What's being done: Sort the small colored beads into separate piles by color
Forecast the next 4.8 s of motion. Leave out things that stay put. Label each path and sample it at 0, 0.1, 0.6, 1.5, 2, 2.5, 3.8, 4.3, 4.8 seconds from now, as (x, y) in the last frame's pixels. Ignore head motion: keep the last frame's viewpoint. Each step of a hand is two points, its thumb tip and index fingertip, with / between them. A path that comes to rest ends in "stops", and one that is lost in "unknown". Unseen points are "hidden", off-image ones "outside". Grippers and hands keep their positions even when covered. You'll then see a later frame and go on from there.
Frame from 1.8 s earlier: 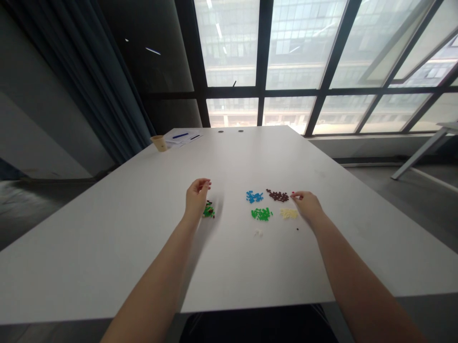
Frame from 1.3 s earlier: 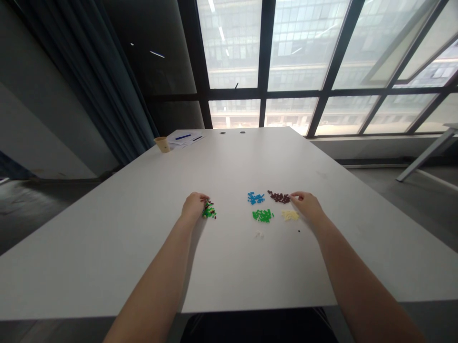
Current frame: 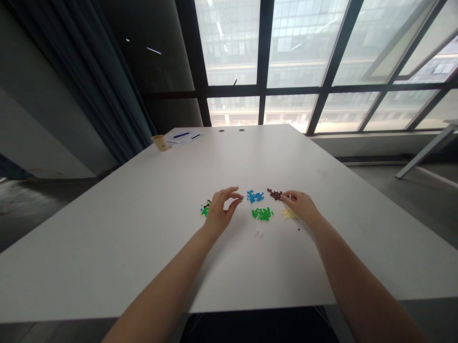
small green bead: (243, 197) (242, 197) (250, 205) (257, 211) (254, 216) hidden hidden hidden hidden
small white bead: hidden hidden hidden hidden hidden hidden (243, 203) (249, 210) (250, 212)
left hand: (239, 201)/(237, 189) (239, 201)/(237, 189) (247, 205)/(245, 192) (245, 206)/(246, 198) (245, 206)/(246, 198) (203, 198)/(206, 197) (241, 203)/(241, 202) (244, 205)/(245, 207) (249, 209)/(249, 211)
right hand: (283, 196)/(281, 198) (283, 196)/(281, 198) (271, 199)/(267, 198) (259, 213)/(256, 215) (259, 218)/(255, 219) (275, 200)/(271, 200) (274, 200)/(270, 201) (270, 202)/(266, 203) (263, 206)/(258, 204)

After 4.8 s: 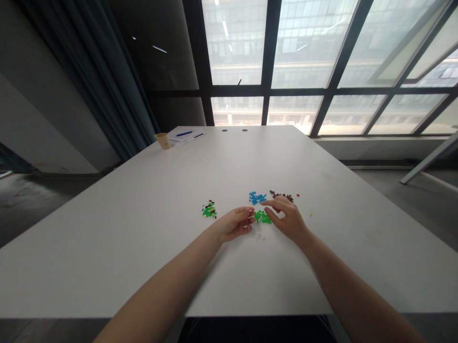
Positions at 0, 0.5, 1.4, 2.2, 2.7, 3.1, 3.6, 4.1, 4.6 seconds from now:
small white bead: (253, 214) (255, 215) (261, 224) (263, 233) hidden hidden hidden hidden hidden
small dark brown bead: hidden hidden hidden hidden hidden hidden (217, 199) (243, 203) (252, 213)
left hand: (252, 211)/(252, 213) (255, 214)/(257, 215) (247, 204)/(245, 201) (212, 186)/(213, 184) (210, 203)/(210, 200) (211, 203)/(211, 203) (218, 200)/(216, 199) (242, 205)/(243, 203) (251, 215)/(251, 211)
right hand: (267, 208)/(261, 206) (259, 217)/(254, 215) (265, 225)/(261, 227) (270, 231)/(263, 235) (270, 223)/(267, 225) stops

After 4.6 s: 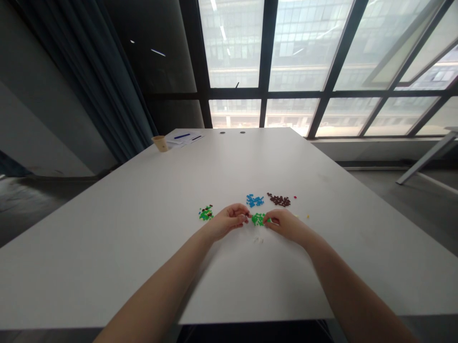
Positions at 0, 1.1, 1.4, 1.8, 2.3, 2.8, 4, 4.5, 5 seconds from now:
small dark brown bead: (249, 216) (251, 221) (256, 215) (291, 202) hidden hidden hidden hidden hidden
small dark brown bead: hidden hidden hidden hidden hidden hidden (225, 200) (247, 209) (252, 215)
left hand: (248, 218)/(247, 214) (252, 225)/(253, 221) (252, 224)/(254, 215) (250, 221)/(252, 214) (238, 205)/(239, 201) (208, 202)/(211, 202) (226, 200)/(228, 202) (245, 210)/(248, 205) (252, 215)/(247, 204)
right hand: (267, 223)/(264, 227) (255, 223)/(251, 222) (262, 214)/(258, 214) (294, 203)/(292, 201) (297, 196)/(295, 196) (293, 193)/(302, 205) (287, 196)/(297, 207) (264, 212)/(273, 222) (256, 217)/(254, 217)

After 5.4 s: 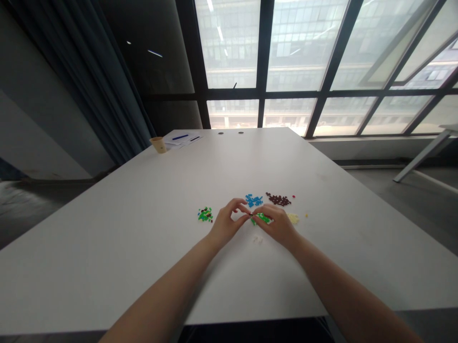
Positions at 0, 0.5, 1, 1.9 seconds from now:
small dark brown bead: (251, 215) (252, 214) (257, 209) (292, 202)
left hand: (250, 216)/(247, 204) (250, 216)/(252, 215) (250, 215)/(251, 213) (225, 197)/(226, 196)
right hand: (255, 216)/(254, 217) (256, 216)/(254, 216) (262, 210)/(260, 209) (294, 203)/(293, 202)

